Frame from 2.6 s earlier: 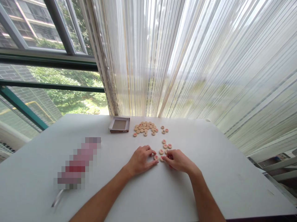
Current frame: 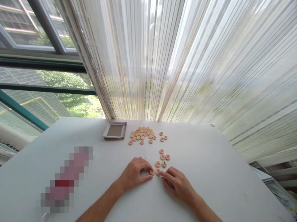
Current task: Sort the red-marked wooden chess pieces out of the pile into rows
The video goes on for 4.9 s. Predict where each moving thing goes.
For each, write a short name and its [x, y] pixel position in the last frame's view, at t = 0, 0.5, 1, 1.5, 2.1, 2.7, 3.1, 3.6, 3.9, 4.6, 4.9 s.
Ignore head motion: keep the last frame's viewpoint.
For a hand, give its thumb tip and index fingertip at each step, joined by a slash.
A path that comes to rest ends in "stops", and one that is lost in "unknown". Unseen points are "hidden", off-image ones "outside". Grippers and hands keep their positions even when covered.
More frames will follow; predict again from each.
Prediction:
left hand: [152, 177]/[152, 171] [152, 174]/[153, 169] [153, 173]/[153, 170] [153, 173]/[154, 170] [153, 173]/[154, 170] [153, 174]/[153, 169] [153, 175]/[155, 165] stops
right hand: [165, 178]/[158, 173] [165, 177]/[158, 168] [164, 176]/[158, 164] [165, 179]/[158, 171] [165, 178]/[159, 171] [166, 177]/[159, 171] [171, 169]/[165, 162] [169, 167]/[165, 161] [168, 167]/[164, 161] [171, 165]/[167, 155] [172, 164]/[167, 154]

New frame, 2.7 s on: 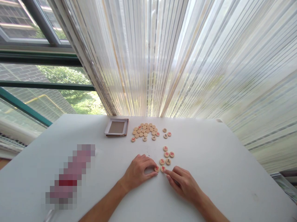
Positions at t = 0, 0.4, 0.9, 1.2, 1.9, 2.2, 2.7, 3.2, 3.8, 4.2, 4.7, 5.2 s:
left hand: [157, 173]/[157, 168] [157, 174]/[158, 164] [157, 174]/[160, 164] [157, 174]/[159, 164] [157, 174]/[159, 164] [157, 176]/[159, 166] [156, 174]/[157, 168] [156, 175]/[158, 167] [156, 175]/[157, 168] [157, 176]/[158, 164] [151, 146]/[157, 137] [157, 142]/[159, 138]
right hand: [170, 176]/[163, 170] [175, 168]/[170, 161] [173, 166]/[169, 160] [172, 166]/[168, 159] [176, 163]/[171, 153] [176, 163]/[172, 153] [176, 163]/[172, 153] [175, 170]/[168, 162] [173, 176]/[163, 171] [174, 175]/[164, 168] [183, 167]/[176, 163] [182, 166]/[176, 164]

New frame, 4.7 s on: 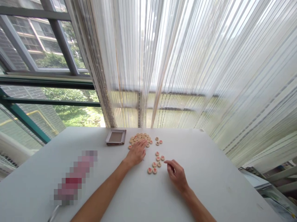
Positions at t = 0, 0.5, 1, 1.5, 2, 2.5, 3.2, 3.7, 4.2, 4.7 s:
red-marked wooden chess piece: hidden hidden hidden [147, 156] [147, 158] [142, 155] [136, 146] hidden hidden hidden
left hand: [145, 150]/[150, 143] [150, 148]/[152, 145] [150, 146]/[151, 147] [148, 155]/[150, 152] [147, 160]/[148, 157] [144, 157]/[143, 154] [136, 147]/[138, 145] [148, 146]/[147, 143] [147, 145]/[153, 140] [147, 146]/[151, 145]
right hand: [170, 165]/[165, 163] [170, 164]/[165, 164] [170, 164]/[165, 162] [164, 159]/[159, 157] [150, 163]/[147, 159] [151, 161]/[149, 158] [159, 157]/[155, 155] stops

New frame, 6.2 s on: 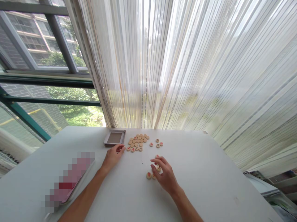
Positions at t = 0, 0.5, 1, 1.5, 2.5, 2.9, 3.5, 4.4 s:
red-marked wooden chess piece: hidden hidden hidden hidden [147, 164] [147, 164] [146, 163] [128, 153]
left hand: [125, 147]/[125, 147] [138, 144]/[140, 140] [148, 151]/[152, 149] [149, 158]/[152, 155] [148, 166]/[148, 164] [147, 165]/[148, 163] [147, 165]/[147, 162] [131, 153]/[131, 152]
right hand: [154, 166]/[151, 162] [155, 165]/[152, 162] [157, 163]/[153, 161] [157, 163]/[153, 161] [151, 167]/[148, 165] [150, 170]/[148, 163] [150, 169]/[146, 161] [161, 159]/[158, 157]

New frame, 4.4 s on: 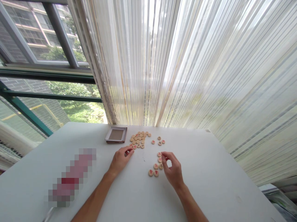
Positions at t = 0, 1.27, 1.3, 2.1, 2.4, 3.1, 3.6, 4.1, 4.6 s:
dark-marked wooden chess piece: hidden hidden hidden [153, 163] [153, 163] [150, 164] [147, 158] [150, 160] [152, 164]
left hand: [133, 150]/[133, 150] [148, 149]/[149, 149] [149, 149]/[149, 150] [152, 163]/[155, 161] [152, 164]/[153, 161] [149, 161]/[151, 162] [146, 159]/[148, 155] [150, 164]/[150, 158] [153, 169]/[154, 162]
right hand: [164, 157]/[161, 155] [164, 156]/[161, 155] [164, 156]/[160, 155] [152, 166]/[151, 161] [153, 166]/[150, 161] [152, 168]/[151, 164] [159, 160]/[157, 156] [157, 162]/[154, 158] [153, 166]/[153, 165]

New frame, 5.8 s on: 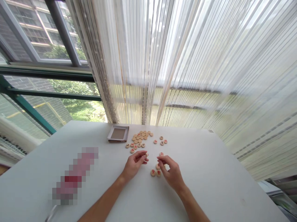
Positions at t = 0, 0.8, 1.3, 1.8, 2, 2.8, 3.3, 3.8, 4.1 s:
dark-marked wooden chess piece: [147, 155] [147, 159] [152, 162] stops
left hand: [147, 156]/[147, 152] [147, 157]/[148, 156] [151, 162]/[152, 159] [152, 164]/[153, 161] [153, 165]/[155, 161] [153, 167]/[153, 162] [150, 161]/[149, 160] [152, 163]/[152, 161] [151, 162]/[154, 158]
right hand: [160, 161]/[157, 159] [161, 160]/[158, 159] [156, 166]/[153, 163] [154, 168]/[152, 162] [156, 164]/[156, 162] [156, 165]/[152, 160] stops

